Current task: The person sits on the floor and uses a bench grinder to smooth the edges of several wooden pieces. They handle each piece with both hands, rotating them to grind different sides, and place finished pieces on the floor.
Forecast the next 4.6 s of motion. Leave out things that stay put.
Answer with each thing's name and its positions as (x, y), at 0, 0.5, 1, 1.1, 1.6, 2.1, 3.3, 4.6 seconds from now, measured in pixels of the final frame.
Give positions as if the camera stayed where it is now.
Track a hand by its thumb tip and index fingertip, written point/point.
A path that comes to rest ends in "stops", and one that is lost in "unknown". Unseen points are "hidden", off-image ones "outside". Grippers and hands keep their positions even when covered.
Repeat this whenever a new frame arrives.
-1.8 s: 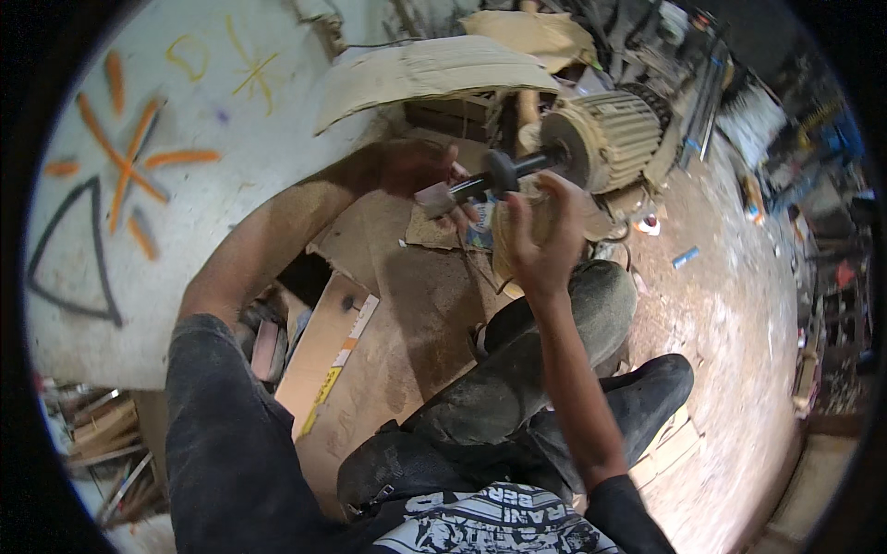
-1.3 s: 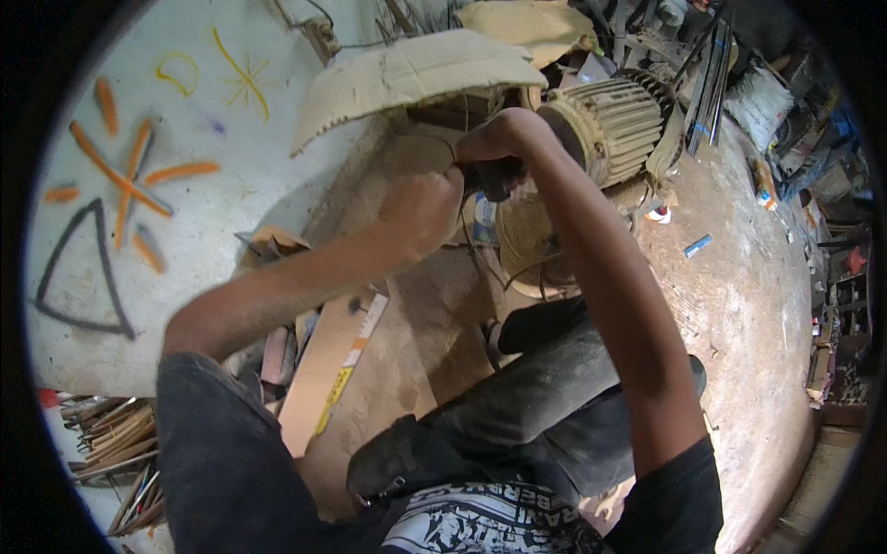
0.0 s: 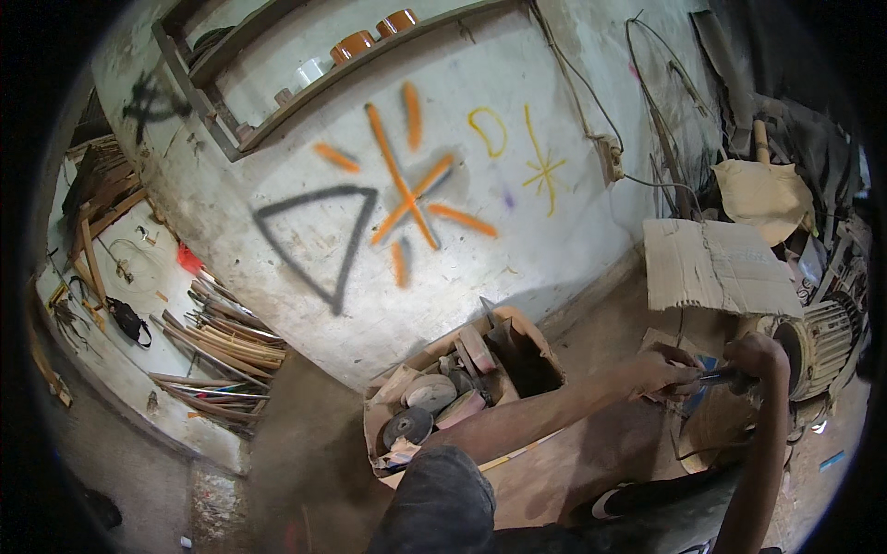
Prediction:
small sanding drum with pale core: (678, 375) (373, 255) (550, 427) (549, 420) (382, 508) hidden (200, 474) hidden
small brown sanding drum: (245, 133) (245, 133) (245, 133) (245, 133) (245, 133) (245, 133) (249, 96) hidden
left hand: (696, 373)/(696, 374) (391, 259)/(391, 250) (535, 410)/(543, 406) (536, 401)/(548, 405) (385, 471)/(394, 478) (289, 451)/(296, 459) (183, 456)/(214, 466) unknown
right hand: (732, 364)/(734, 362) (728, 353)/(738, 365) (721, 364)/(730, 350) (721, 371)/(728, 352) (712, 408)/(733, 404) (254, 134)/(248, 125) (248, 116)/(250, 129) unknown

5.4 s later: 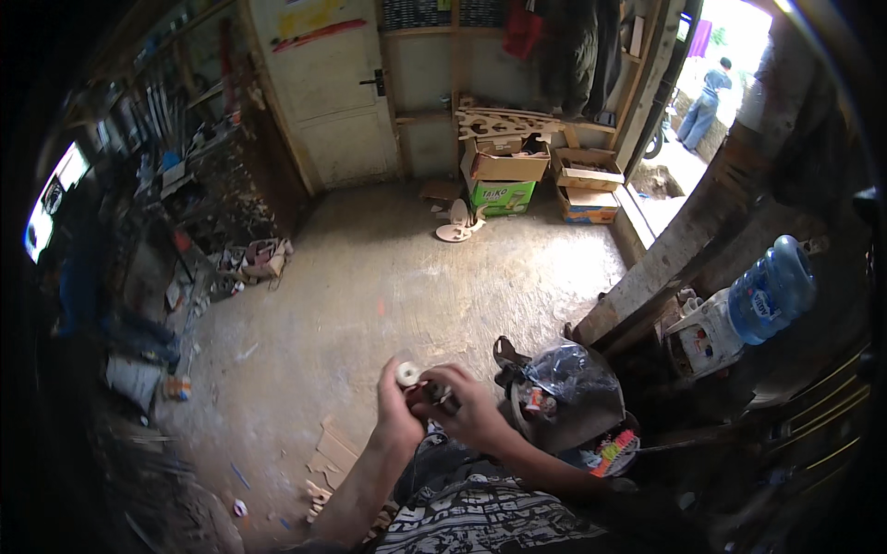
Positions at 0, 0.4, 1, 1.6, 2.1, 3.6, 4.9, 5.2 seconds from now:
small sanding drum with pale core: (407, 374) (383, 215) hidden hidden hidden (400, 123) hidden hidden
small brown sanding drum: (438, 395) (506, 318) hidden hidden hidden (419, 119) hidden hidden
left hand: (399, 360)/(419, 367) (382, 212)/(385, 214) (359, 212)/(358, 217) (323, 127)/(322, 128) (366, 182)/(368, 181) (402, 122)/(398, 125) (364, 169)/(362, 179) (354, 187)/(358, 199)
right hand: (425, 408)/(427, 376) (509, 311)/(511, 315) (460, 204)/(469, 202) (428, 145)/(432, 145) (404, 123)/(410, 118) (418, 122)/(425, 116) (419, 141)/(424, 145) (380, 145)/(386, 149)

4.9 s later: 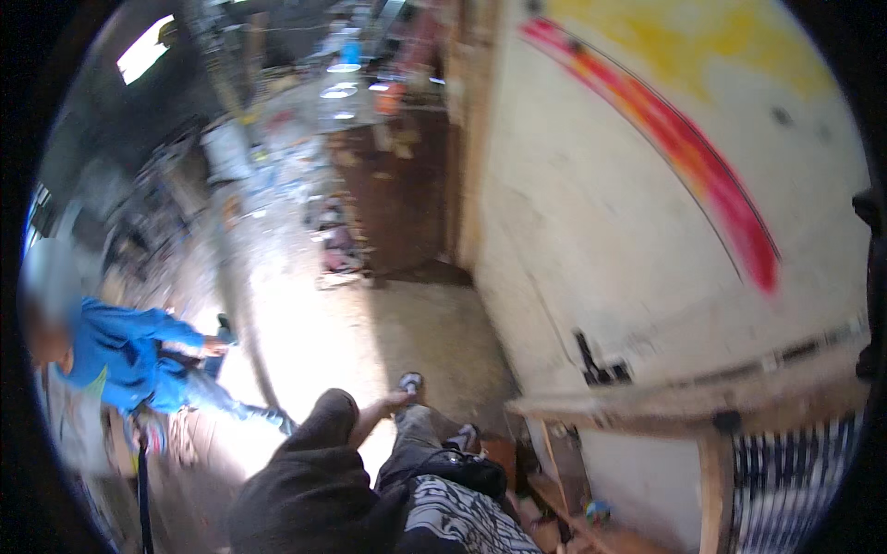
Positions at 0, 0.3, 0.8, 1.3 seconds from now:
left hand: (412, 398)/(406, 394) (352, 407)/(351, 410) (308, 402)/(327, 399) (290, 382)/(303, 377)
right hand: (508, 466)/(506, 472) (488, 397)/(486, 408) (393, 320)/(399, 344) (272, 333)/(268, 332)

